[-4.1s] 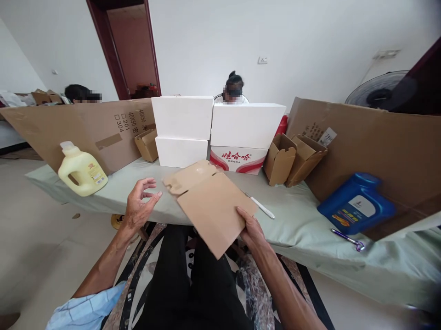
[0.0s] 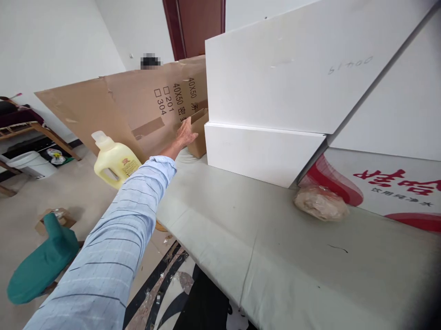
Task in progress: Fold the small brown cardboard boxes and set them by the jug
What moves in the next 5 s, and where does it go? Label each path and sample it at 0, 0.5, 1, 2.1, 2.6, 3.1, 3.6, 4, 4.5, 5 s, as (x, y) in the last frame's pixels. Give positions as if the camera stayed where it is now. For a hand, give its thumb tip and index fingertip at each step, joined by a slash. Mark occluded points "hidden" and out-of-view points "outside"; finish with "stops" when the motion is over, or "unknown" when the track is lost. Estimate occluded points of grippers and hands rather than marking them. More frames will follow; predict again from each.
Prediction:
small brown cardboard box: (198, 134) (172, 148) hidden hidden hidden hidden hidden hidden hidden hidden
left hand: (197, 135)/(192, 121) (169, 158)/(167, 161) (160, 283)/(156, 286) outside unknown

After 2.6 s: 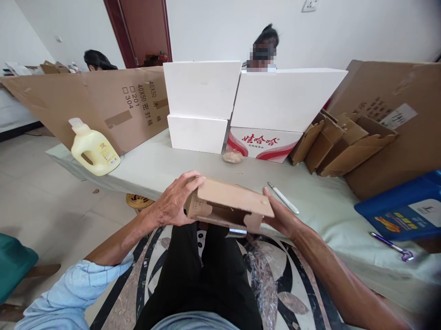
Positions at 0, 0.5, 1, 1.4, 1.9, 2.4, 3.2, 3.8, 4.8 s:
small brown cardboard box: (229, 204) (221, 193) (217, 195) (212, 183) (212, 192) stops
strip of clear tape: hidden (234, 195) (222, 198) hidden hidden hidden hidden hidden hidden
left hand: (202, 216)/(207, 178) (201, 210)/(197, 171) (199, 208)/(193, 177) (194, 198)/(187, 172) (187, 208)/(185, 179) (190, 212)/(186, 178) (191, 212)/(186, 177) (191, 212)/(187, 176) (190, 207)/(186, 178)
right hand: (260, 186)/(244, 197) (239, 198)/(235, 184) (235, 203)/(227, 203) (256, 192)/(248, 194) (236, 149)/(241, 153) (236, 155)/(240, 154) (238, 155)/(238, 150) (237, 155)/(234, 156) (234, 156)/(231, 154)

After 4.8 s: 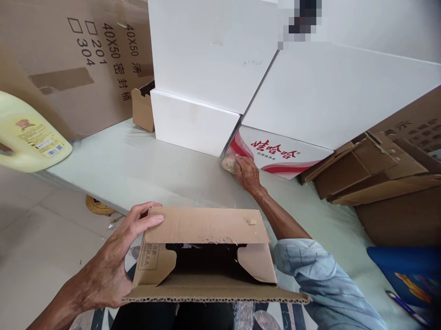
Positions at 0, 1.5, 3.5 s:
left hand: (164, 270)/(163, 217) (161, 273)/(149, 201) (163, 227)/(152, 217)
right hand: (237, 163)/(232, 159) (241, 285)/(246, 215) (258, 314)/(259, 312)

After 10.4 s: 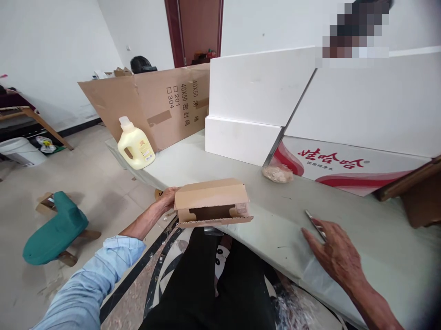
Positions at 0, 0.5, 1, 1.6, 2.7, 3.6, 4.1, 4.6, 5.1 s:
small brown cardboard box: (216, 199) (201, 193) (194, 199) (208, 192) (205, 190) (201, 194) stops
right hand: (305, 227)/(306, 222) (228, 200)/(229, 192) (222, 198)/(220, 200) (215, 185)/(219, 196) (206, 175)/(200, 180) (210, 179)/(206, 184) (209, 178)/(208, 181) (204, 195)/(202, 178) (217, 193)/(206, 177)

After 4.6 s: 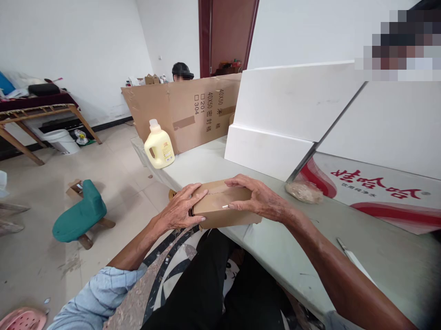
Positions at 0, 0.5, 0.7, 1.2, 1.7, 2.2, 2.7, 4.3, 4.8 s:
small brown cardboard box: (223, 204) (224, 204) (223, 204) (223, 205) (220, 207) (225, 211) (223, 210) (224, 214) (222, 214)
left hand: (203, 218)/(209, 190) (202, 218)/(208, 191) (202, 219)/(207, 192) (202, 220)/(207, 192) (202, 224)/(209, 197) (200, 229)/(204, 211) (200, 231)/(204, 215) (198, 221)/(209, 198) (199, 222)/(209, 199)
right hand: (226, 204)/(224, 186) (237, 204)/(226, 186) (230, 194)/(225, 191) (224, 210)/(219, 184) (226, 195)/(225, 203) (240, 223)/(238, 205) (225, 213)/(225, 216) (306, 189)/(313, 197) unknown

